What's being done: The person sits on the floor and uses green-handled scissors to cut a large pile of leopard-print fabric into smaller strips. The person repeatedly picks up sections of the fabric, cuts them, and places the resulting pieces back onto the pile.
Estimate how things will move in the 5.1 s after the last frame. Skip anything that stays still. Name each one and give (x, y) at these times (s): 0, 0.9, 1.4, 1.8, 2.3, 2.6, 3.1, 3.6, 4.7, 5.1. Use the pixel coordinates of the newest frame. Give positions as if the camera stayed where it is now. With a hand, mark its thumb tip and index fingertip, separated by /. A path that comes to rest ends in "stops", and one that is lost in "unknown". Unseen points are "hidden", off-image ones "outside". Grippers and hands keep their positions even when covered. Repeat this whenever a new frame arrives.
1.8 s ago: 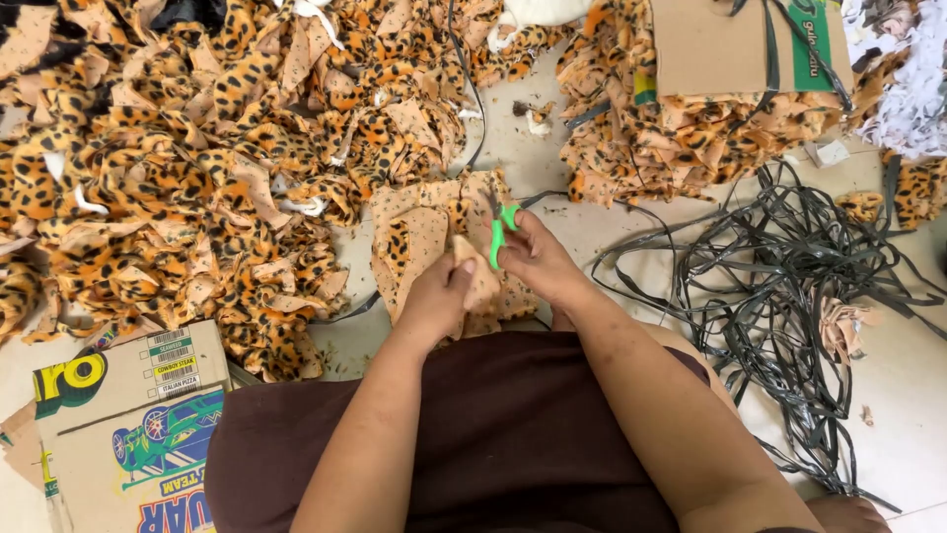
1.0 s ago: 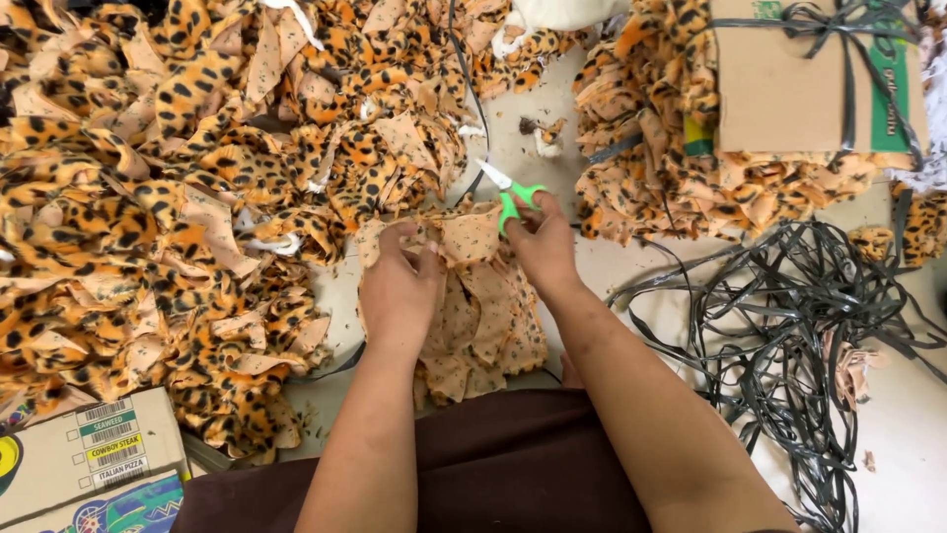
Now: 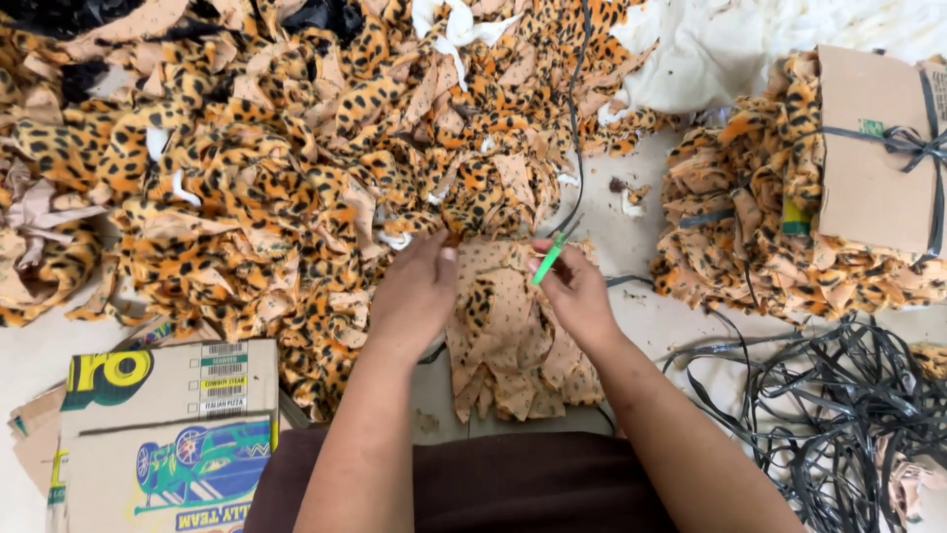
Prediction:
green-handled scissors: (550, 258) (564, 80) (512, 93) (542, 158) (429, 305) (460, 262) (435, 287) (350, 252) (561, 294) (665, 328)
long leopard-print fabric strip: hidden (469, 138) (418, 179) (409, 186) (344, 178) (240, 168) (236, 239) (247, 260) (513, 261) (574, 309)
left hand: (449, 248)/(446, 229) (437, 206)/(428, 158) (389, 201)/(404, 212) (336, 228)/(339, 174) (293, 192)/(324, 174) (186, 219)/(221, 168) (151, 231)/(177, 171) (128, 253)/(150, 194) (508, 253)/(518, 192) (528, 301)/(545, 276)
right hand: (530, 267)/(536, 247) (549, 103)/(517, 106) (474, 134)/(475, 117) (498, 214)/(487, 172) (425, 321)/(432, 309) (455, 277)/(453, 260) (423, 331)/(412, 323) (375, 257)/(329, 295) (521, 327)/(553, 276) (622, 353)/(639, 310)

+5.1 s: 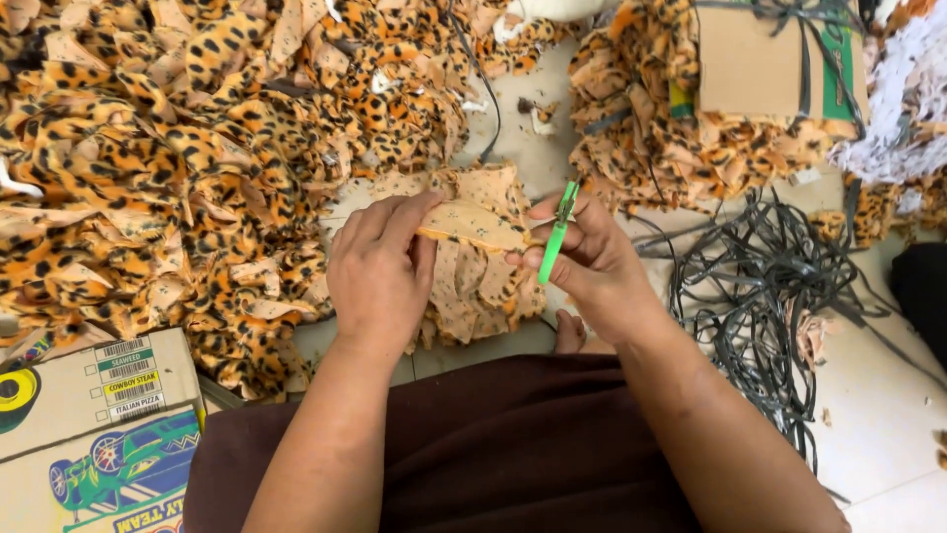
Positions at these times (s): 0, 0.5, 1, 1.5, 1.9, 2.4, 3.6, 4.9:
green-handled scissors: (561, 225) (570, 231) (513, 246) (586, 247) (603, 230) (586, 203) (529, 256) (485, 269)
long leopard-print fabric strip: (471, 225) (480, 249) (479, 236) (524, 295) (515, 281) (490, 250) (463, 305) (446, 315)
left hand: (425, 227)/(435, 197) (473, 272)/(481, 237) (492, 261)/(488, 221) (523, 295)/(511, 276) (524, 293)/(505, 327) (466, 293)/(454, 233) (406, 311)/(395, 309) (412, 277)/(401, 255)
right hand: (523, 259)/(535, 213) (549, 265)/(547, 236) (508, 290)/(516, 239) (561, 285)/(562, 229) (579, 267)/(596, 229) (568, 240)/(583, 208) (529, 284)/(536, 268) (482, 293)/(480, 269)

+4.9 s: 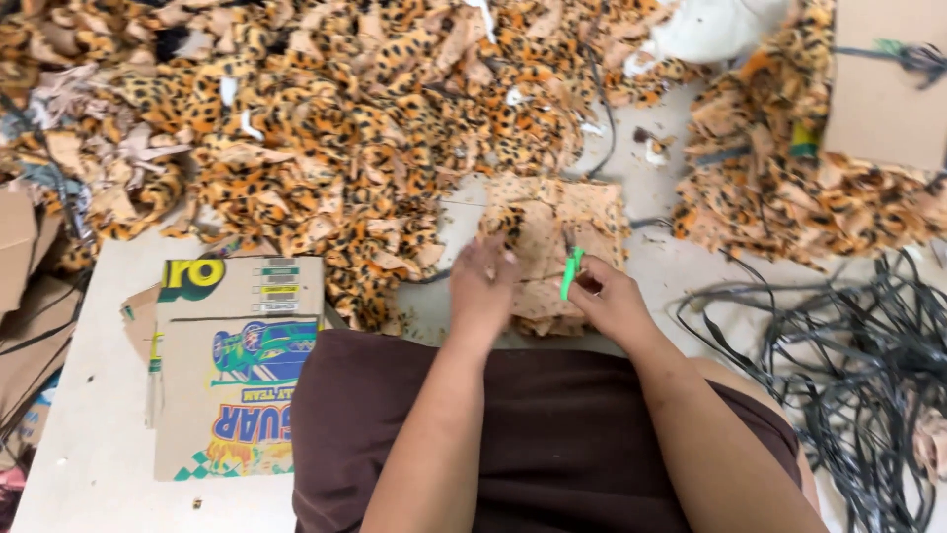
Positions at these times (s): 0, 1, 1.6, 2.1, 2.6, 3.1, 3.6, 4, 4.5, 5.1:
green-handled scissors: (571, 269) (371, 29) (321, 124) (355, 221) (392, 153) (365, 142) (354, 125) (347, 67) outside (347, 177)
curved leopard-print fabric strip: hidden hidden (299, 95) (380, 146) (351, 130) (327, 131) (320, 131) (214, 150) (261, 135) (293, 157)
white fabric scrap: (481, 15) (481, 15) (416, 58) (445, 95) (415, 78) (376, 76) (363, 97) stops
left hand: (508, 255)/(501, 237) (358, 174)/(340, 166) (201, 131)/(243, 112) (381, 160)/(391, 169) (344, 133)/(358, 141) (323, 142)/(334, 144) (304, 145)/(323, 143) (167, 154)/(157, 129) (220, 113)/(266, 123) (321, 145)/(342, 179)
right hand: (563, 290)/(566, 269) (335, 38)/(371, 56) (306, 160)/(309, 145) (352, 247)/(354, 233) (389, 159)/(398, 201) (361, 152)/(378, 178) (354, 144)/(371, 160) (349, 90)/(337, 131) outside/(277, 39) (329, 207)/(332, 205)

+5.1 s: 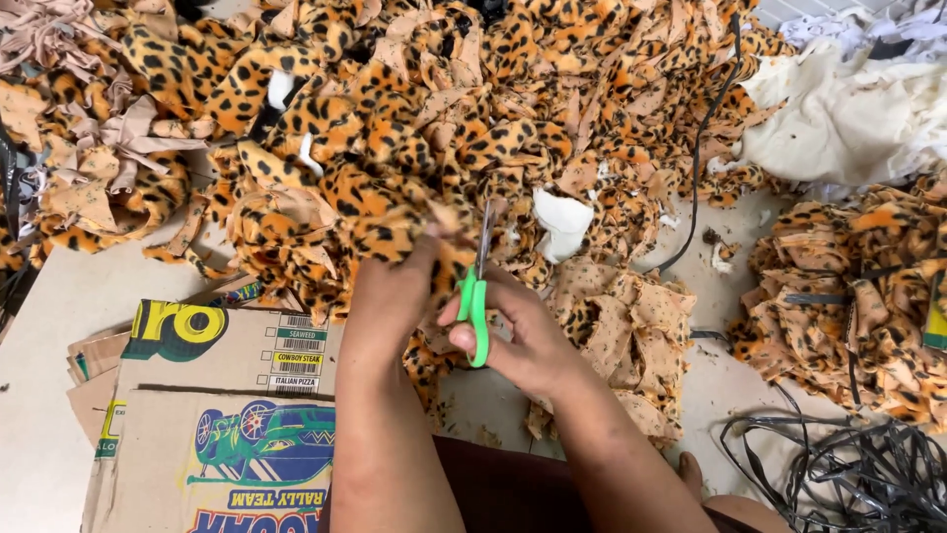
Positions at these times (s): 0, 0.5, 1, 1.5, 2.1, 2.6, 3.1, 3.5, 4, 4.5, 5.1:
green-handled scissors: (476, 289) (483, 326) (446, 284) (447, 279) (522, 225) (510, 189) (528, 272) (471, 307) (474, 277) (494, 299) (558, 173)
curved leopard-print fabric strip: (392, 232) (354, 243) (353, 239) (346, 234) (373, 237) (464, 237) (447, 209) (452, 214) (412, 221) (429, 217) (495, 167)
left hand: (443, 233)/(441, 266) (386, 208)/(400, 225) (406, 216)/(410, 207) (399, 201)/(400, 191) (352, 206)/(382, 170) (415, 204)/(442, 213) (392, 200)/(446, 181) (396, 181)/(458, 197) (443, 216)/(497, 288) (407, 206)/(450, 211) (454, 216)/(463, 199)
right hand: (455, 333)/(441, 315) (495, 367)/(456, 376) (447, 319)/(431, 339) (438, 319)/(440, 327) (533, 263)/(462, 262) (515, 253)/(489, 252) (524, 310)/(494, 323) (471, 346)/(448, 354) (472, 310)/(460, 325) (489, 347)/(470, 364) (540, 204)/(495, 203)

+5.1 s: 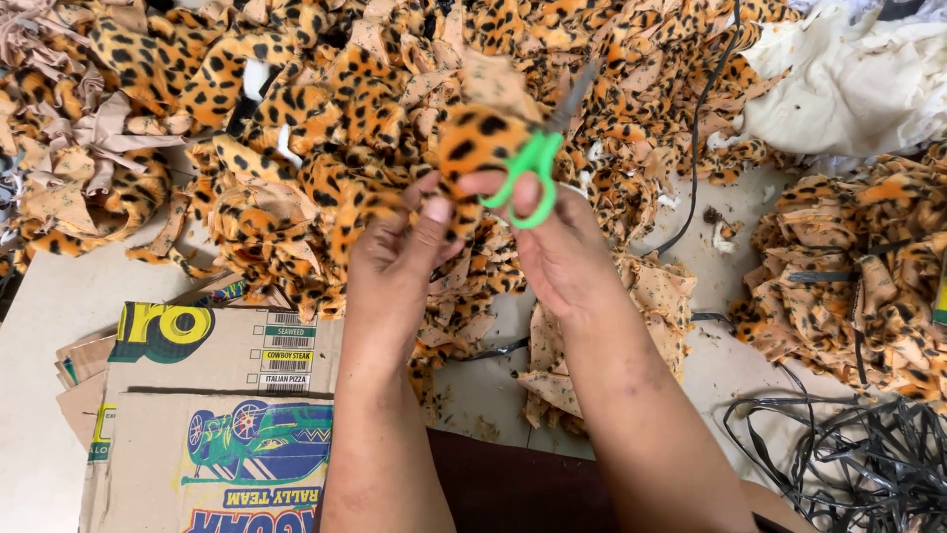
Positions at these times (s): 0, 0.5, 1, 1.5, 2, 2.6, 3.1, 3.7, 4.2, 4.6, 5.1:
green-handled scissors: (543, 148) (476, 282) (454, 245) (520, 281) (771, 333) (890, 412) (725, 374) (702, 290) (696, 316) (568, 349) (636, 261)
curved leopard-print fabric strip: (476, 145) (349, 171) (371, 154) (379, 165) (699, 355) (710, 417) (710, 440) (693, 361) (684, 364) hidden hidden
left hand: (435, 197)/(447, 181) (341, 194)/(362, 190) (381, 192)/(391, 199) (373, 193)/(388, 184) (669, 364)/(683, 329) (695, 409)/(671, 396) (713, 455)/(688, 435) (692, 398)/(654, 406) (663, 396)/(646, 391) (379, 305)/(334, 250) (454, 270)/(462, 246)
right hand: (525, 182)/(480, 183) (500, 310)/(448, 340) (448, 276)/(437, 296) (553, 302)/(490, 334) (801, 382)/(691, 369) (897, 414)/(804, 398) (708, 399)/(715, 361) (693, 320)/(706, 296) (683, 332)/(693, 314) (551, 375)/(555, 338) (593, 297)/(571, 261)

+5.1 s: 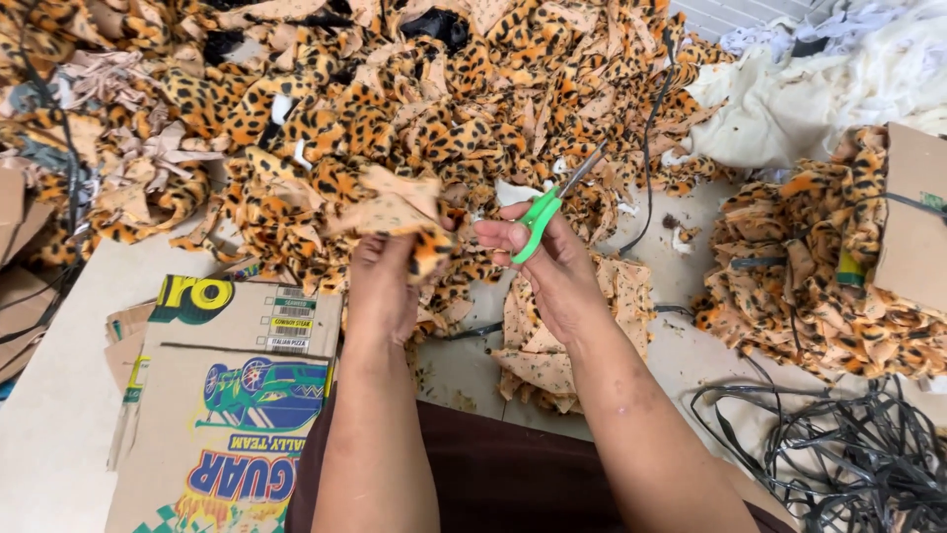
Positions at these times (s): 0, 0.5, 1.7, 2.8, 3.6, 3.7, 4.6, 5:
green-handled scissors: (547, 207) (634, 219) (699, 283) (560, 247) (597, 317) (595, 318) (485, 225) (465, 192)
wide leopard-print fabric piece: (400, 215) (557, 244) (632, 313) (545, 311) (558, 291) (558, 291) hidden hidden
left hand: (413, 220)/(423, 208) (523, 267)/(529, 243) (612, 358)/(587, 333) (555, 360)/(537, 352) (582, 359)/(577, 308) (582, 357)/(577, 307) (417, 216)/(426, 187) (403, 180)/(403, 169)
right hand: (512, 230)/(504, 216) (601, 234)/(624, 217) (671, 294)/(684, 271) (563, 275)/(576, 250) (576, 323)/(611, 289) (575, 323)/(609, 291) (473, 248)/(499, 214) (450, 202)/(453, 194)

